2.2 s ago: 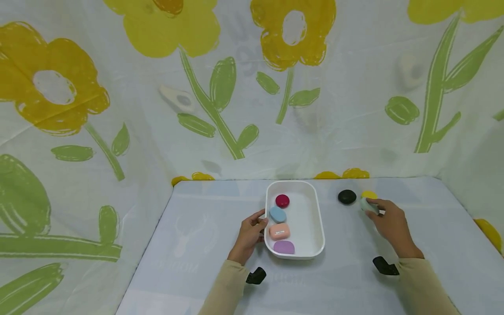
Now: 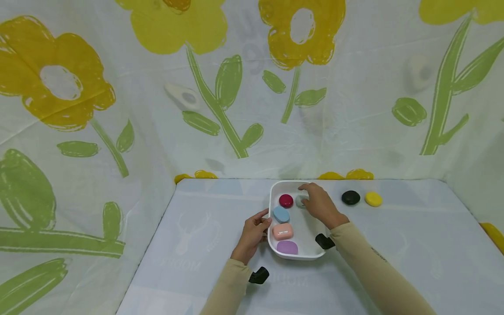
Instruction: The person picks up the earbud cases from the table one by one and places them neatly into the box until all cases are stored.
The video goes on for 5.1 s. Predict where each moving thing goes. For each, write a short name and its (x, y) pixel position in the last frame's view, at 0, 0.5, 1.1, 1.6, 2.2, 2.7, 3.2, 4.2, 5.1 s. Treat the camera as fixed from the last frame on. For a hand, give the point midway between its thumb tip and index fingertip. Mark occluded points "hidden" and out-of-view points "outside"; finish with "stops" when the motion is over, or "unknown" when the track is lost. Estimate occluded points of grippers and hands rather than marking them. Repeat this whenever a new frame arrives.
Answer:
yellow round earbud case: (373, 199) (373, 199) (373, 198) (370, 199) (369, 201) (368, 205) (366, 209) (357, 216) (306, 206)
right hand: (300, 195) (341, 188) (371, 196) (370, 200) (369, 203) (367, 206) (366, 210) (356, 217) (301, 209)

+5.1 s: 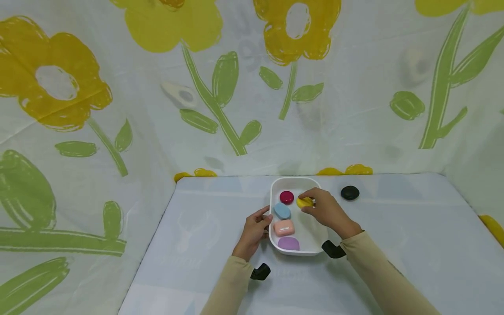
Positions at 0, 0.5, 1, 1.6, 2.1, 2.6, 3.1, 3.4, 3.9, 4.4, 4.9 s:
yellow round earbud case: (305, 202) (299, 203) (301, 212) stops
black oval earbud case: (350, 192) (350, 192) (350, 192) (350, 192) (348, 192) (346, 197) (345, 200) (346, 202) (345, 206) (344, 210) (344, 213)
right hand: (300, 205) (295, 207) (312, 194) (357, 192) (349, 194) (342, 197) (343, 201) (343, 202) (342, 207) (342, 211) (341, 215)

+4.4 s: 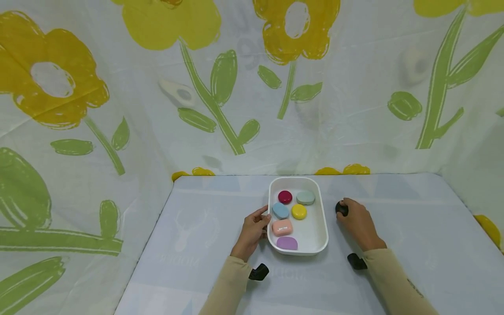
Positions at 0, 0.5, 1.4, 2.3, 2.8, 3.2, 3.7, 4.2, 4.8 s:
black oval earbud case: (342, 209) (341, 213) (341, 215) (323, 207) (309, 214) (305, 219) (302, 229) stops
right hand: (340, 210) (339, 214) (337, 217) (317, 208) (302, 217) (299, 222) (300, 222) (310, 210) (342, 209)

